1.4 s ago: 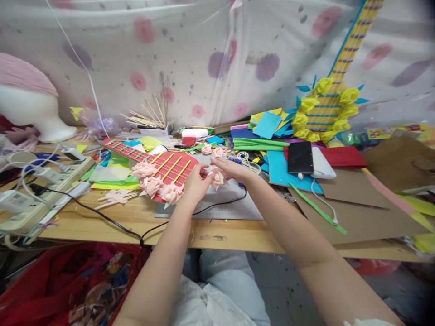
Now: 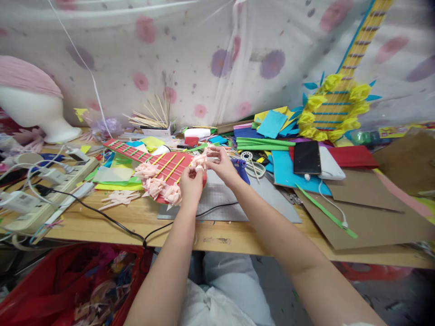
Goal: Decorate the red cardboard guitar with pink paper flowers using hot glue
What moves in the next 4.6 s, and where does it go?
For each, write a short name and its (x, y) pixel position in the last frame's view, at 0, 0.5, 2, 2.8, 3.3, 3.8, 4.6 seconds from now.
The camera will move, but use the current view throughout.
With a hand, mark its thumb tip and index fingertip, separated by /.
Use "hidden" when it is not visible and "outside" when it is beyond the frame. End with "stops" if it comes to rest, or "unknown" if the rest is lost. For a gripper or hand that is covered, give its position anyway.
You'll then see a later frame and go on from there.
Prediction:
pink paper flower: (201, 163) (203, 165) (202, 164) (201, 160) (201, 160) (203, 153) (207, 155)
thin metal tool with yellow handle: (258, 160) hidden (216, 167) (213, 171) (211, 171) (212, 163) (214, 157)
left hand: (201, 167)/(200, 171) (204, 166)/(197, 169) (202, 169)/(195, 162) (199, 165)/(191, 162) (198, 162)/(184, 167) (198, 158)/(192, 156) (202, 150)/(194, 150)
right hand: (204, 162)/(210, 150) (252, 147)/(254, 143) (217, 168)/(219, 171) (215, 170)/(216, 178) (212, 173)/(215, 174) (212, 164)/(216, 165) (211, 160)/(213, 158)

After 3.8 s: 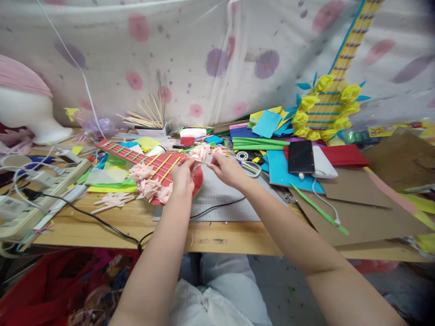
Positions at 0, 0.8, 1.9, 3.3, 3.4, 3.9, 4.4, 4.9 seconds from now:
pink paper flower: (198, 154) (203, 155) (195, 166) (194, 173) (193, 173) (193, 172) (194, 171) (193, 161)
left hand: (194, 159)/(188, 157) (198, 151)/(189, 150) (197, 159)/(193, 153) (194, 167)/(200, 157) (194, 167)/(199, 157) (193, 163)/(199, 157) (192, 161)/(201, 155) (198, 170)/(183, 142)

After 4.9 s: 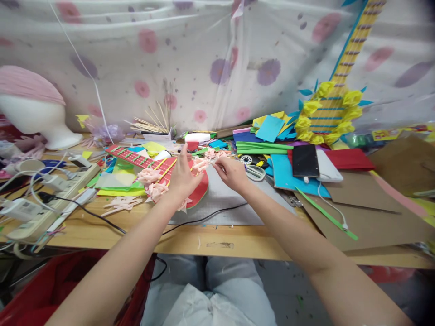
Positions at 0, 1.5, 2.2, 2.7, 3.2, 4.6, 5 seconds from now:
pink paper flower: (200, 165) (175, 164) (194, 164) (194, 164) (193, 164) stops
blue hot glue gun: hidden (241, 170) (241, 170) (241, 170) (244, 163) (221, 165) (219, 165)
thin metal tool with yellow handle: (213, 163) (213, 172) (258, 165) stops
left hand: (204, 174)/(191, 146) (178, 168)/(161, 148) (196, 165)/(192, 160) (188, 158)/(191, 155) (185, 157)/(193, 154) stops
right hand: (214, 165)/(215, 167) (213, 173)/(217, 176) (262, 172)/(259, 170) (242, 177)/(243, 167) (236, 167)/(238, 168) (214, 171)/(216, 170) (212, 172)/(213, 170)

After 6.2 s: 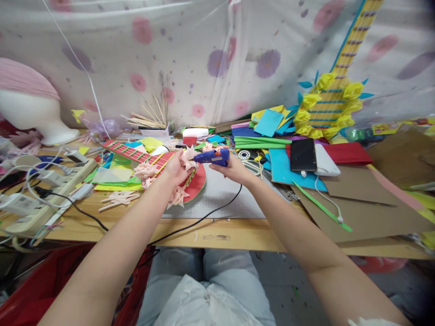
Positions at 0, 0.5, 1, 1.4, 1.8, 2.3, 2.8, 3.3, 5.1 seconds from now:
pink paper flower: (188, 159) (189, 160) (189, 159) (189, 160) (189, 162) (202, 180) (202, 186) (200, 188) (197, 189)
blue hot glue gun: (214, 158) (214, 159) (217, 159) (215, 161) (238, 155) (244, 166) (243, 168) (244, 167) (246, 170)
left hand: (184, 150)/(191, 151) (184, 150)/(192, 151) (185, 150)/(191, 150) (185, 150)/(193, 150) (187, 151)/(192, 154) (204, 186)/(203, 171) (204, 190)/(202, 178) (203, 197)/(202, 181) (138, 168)/(139, 171)
right hand: (210, 166)/(211, 164) (209, 167)/(211, 167) (212, 167)/(214, 168) (210, 169)/(213, 169) (229, 159)/(229, 165) (236, 169)/(236, 172) (235, 171)/(235, 173) (237, 169)/(237, 173) (206, 188)/(195, 184)

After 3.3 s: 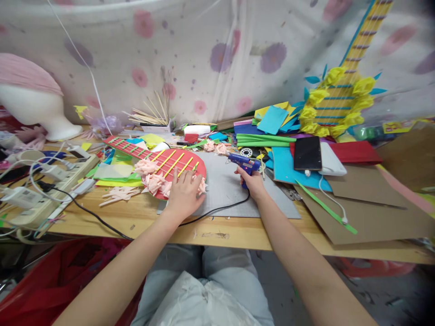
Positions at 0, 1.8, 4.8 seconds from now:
left hand: (203, 194)/(202, 179) (138, 164)/(140, 167) unknown
right hand: (239, 166)/(238, 170) (206, 185)/(195, 181) (202, 168)/(199, 163)

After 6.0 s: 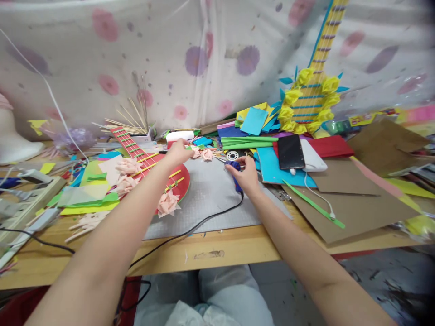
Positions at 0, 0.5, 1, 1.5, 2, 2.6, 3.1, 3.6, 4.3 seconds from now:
blue hot glue gun: (235, 170) (236, 166) (246, 164) (248, 163) (248, 167) (238, 173) stops
pink paper flower: (207, 154) (207, 154) (211, 152) (211, 161) (214, 173) (209, 176) stops
left hand: (195, 154)/(189, 145) (200, 153)/(195, 147) (210, 155)/(210, 151) (209, 150)/(210, 155) (209, 169)/(215, 171) (206, 171)/(208, 172) stops
right hand: (227, 166)/(235, 163) (232, 171)/(234, 171) (237, 167)/(239, 168) (239, 165)/(240, 167) (243, 172)/(243, 176) (235, 178)/(237, 183) stops

